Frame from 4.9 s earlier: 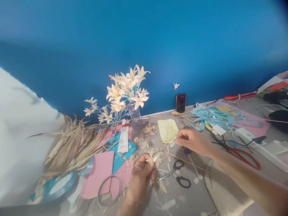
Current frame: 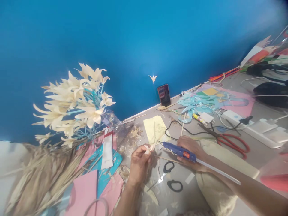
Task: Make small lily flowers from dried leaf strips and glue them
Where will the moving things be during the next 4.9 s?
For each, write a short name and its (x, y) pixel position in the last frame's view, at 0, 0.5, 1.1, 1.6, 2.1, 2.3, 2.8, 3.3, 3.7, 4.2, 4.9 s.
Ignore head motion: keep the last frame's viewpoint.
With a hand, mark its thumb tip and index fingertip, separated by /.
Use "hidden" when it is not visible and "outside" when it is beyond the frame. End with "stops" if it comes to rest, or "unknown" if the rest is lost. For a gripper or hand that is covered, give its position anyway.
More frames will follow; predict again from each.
small cream leaf lily flower: (148, 149) (149, 149) (148, 149) (147, 149) (152, 158) (152, 158) (156, 158) (155, 157) (156, 158) (157, 157) (158, 163)
blue hot glue gun: (180, 151) (180, 154) (178, 151) (175, 146) (188, 164) stops
single dried leaf petal: (152, 148) (153, 148) (152, 147) (151, 148) (156, 156) hidden hidden hidden hidden hidden hidden
left hand: (151, 151)/(148, 154) (151, 151)/(149, 154) (151, 150)/(149, 153) (149, 152)/(147, 155) (156, 162)/(154, 165) (156, 162)/(155, 165) (160, 162)/(160, 163) (158, 161)/(158, 161) (160, 163)/(161, 160) (159, 159)/(161, 163) (158, 163)/(159, 165)
right hand: (177, 158)/(179, 154) (177, 160)/(179, 156) (174, 155)/(178, 152) (183, 147)/(176, 142) (163, 158)/(160, 160) (165, 157)/(164, 160) (159, 156)/(162, 156) (157, 157)/(160, 156) (158, 154)/(160, 155) (159, 155)/(160, 155) (163, 165)/(163, 162)

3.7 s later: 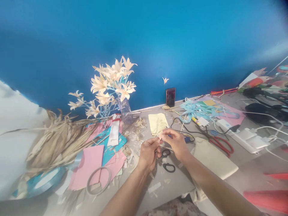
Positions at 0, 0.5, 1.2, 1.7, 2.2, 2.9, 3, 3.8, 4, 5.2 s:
small cream leaf lily flower: (159, 138) (160, 138) (161, 140) (162, 142) (163, 141) (163, 140) (165, 141) (172, 147) (172, 147) (165, 145)
left hand: (163, 140)/(162, 141) (162, 139)/(162, 143) (162, 140)/(161, 143) (164, 141)/(165, 145) (163, 142)/(162, 142) (165, 142)/(166, 146) (167, 144)/(167, 148) (172, 149)/(170, 153) (173, 150)/(169, 154) (168, 148)/(162, 146)
right hand: (162, 136)/(162, 137) (162, 136)/(163, 138) (165, 142)/(166, 139) (165, 141)/(166, 142) (169, 143)/(169, 145) (173, 137)/(171, 141) (174, 136)/(171, 140) (173, 142)/(175, 148) (174, 141)/(173, 147) (171, 147)/(170, 151)

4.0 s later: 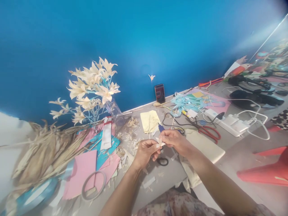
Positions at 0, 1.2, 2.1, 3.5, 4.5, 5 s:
small cream leaf lily flower: (161, 143) (154, 142) (159, 144) (132, 164) (79, 174) (72, 208)
left hand: (161, 145)/(159, 149) (157, 144)/(151, 143) (159, 146)/(157, 146) (132, 167)/(133, 170) (82, 173)/(85, 179) (70, 208)/(75, 215)
right hand: (161, 136)/(162, 142) (159, 142)/(159, 146) (162, 145)/(161, 147) (136, 161)/(136, 164) (146, 145)/(152, 153) (115, 154)/(116, 158)

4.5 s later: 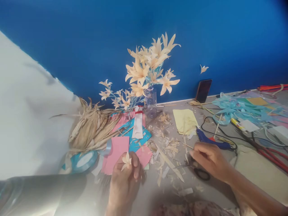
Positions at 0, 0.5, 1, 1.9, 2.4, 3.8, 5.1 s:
small cream leaf lily flower: (127, 161) (124, 196) (89, 187) (160, 178) (157, 160) (146, 149) (139, 146)
small black-handled scissors: (198, 170) (198, 170) (198, 170) hidden hidden (215, 176) (185, 165)
thin roll of white tape: (128, 171) (128, 171) (132, 164) (165, 166) (161, 171) (156, 169) (148, 160)
left hand: (131, 163)/(132, 169) (124, 198)/(126, 204) (96, 186)/(100, 186) (158, 174)/(162, 182) (159, 162)/(157, 163) (150, 150)/(148, 153) (143, 148)/(140, 149)
right hand: (191, 150)/(197, 161) (151, 148)/(152, 151) (135, 152)/(138, 154) (176, 160)/(179, 163) (182, 168)/(187, 172) (227, 178)/(210, 182) (184, 171)/(194, 178)

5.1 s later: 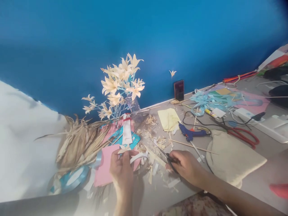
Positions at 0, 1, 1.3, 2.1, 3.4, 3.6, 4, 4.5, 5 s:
small cream leaf lily flower: (125, 149) (139, 140) (143, 138) (153, 128) (155, 131) (158, 133) (156, 133) (152, 130) (155, 131)
small black-handled scissors: (167, 158) (178, 169) (179, 158) (178, 162) stops
short strip of white tape: hidden hidden (152, 155) (163, 146) (166, 134) (168, 131) (167, 130) (164, 139) (164, 138)
right hand: (167, 163)/(177, 167) (179, 181)/(178, 177) (186, 162)/(184, 158) (171, 149)/(168, 148) (165, 132)/(167, 137) (168, 129)/(168, 135) (167, 128)/(170, 135) (166, 136)/(168, 143) (167, 137)/(168, 141)

